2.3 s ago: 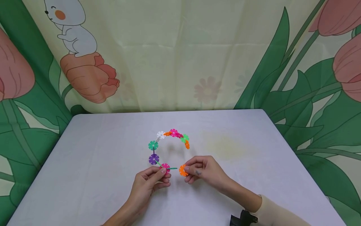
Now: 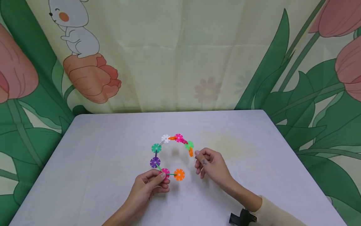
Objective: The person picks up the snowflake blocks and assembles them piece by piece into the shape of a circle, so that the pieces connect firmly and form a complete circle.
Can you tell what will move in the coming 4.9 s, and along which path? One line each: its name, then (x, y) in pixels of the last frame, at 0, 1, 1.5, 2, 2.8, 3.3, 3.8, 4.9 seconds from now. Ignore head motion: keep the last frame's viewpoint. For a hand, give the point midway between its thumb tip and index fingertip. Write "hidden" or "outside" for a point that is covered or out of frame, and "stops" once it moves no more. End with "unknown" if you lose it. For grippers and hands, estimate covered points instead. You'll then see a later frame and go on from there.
right hand: (195, 158) (192, 161) (191, 164) (190, 164) (189, 167) (186, 167) stops

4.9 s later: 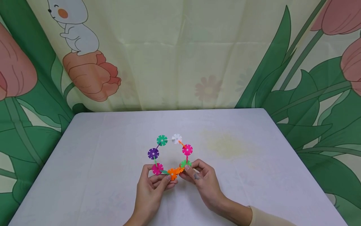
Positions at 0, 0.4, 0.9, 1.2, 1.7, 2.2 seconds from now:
orange snowflake block: (173, 174) (172, 173) (173, 173) (173, 173) (176, 171) (181, 172)

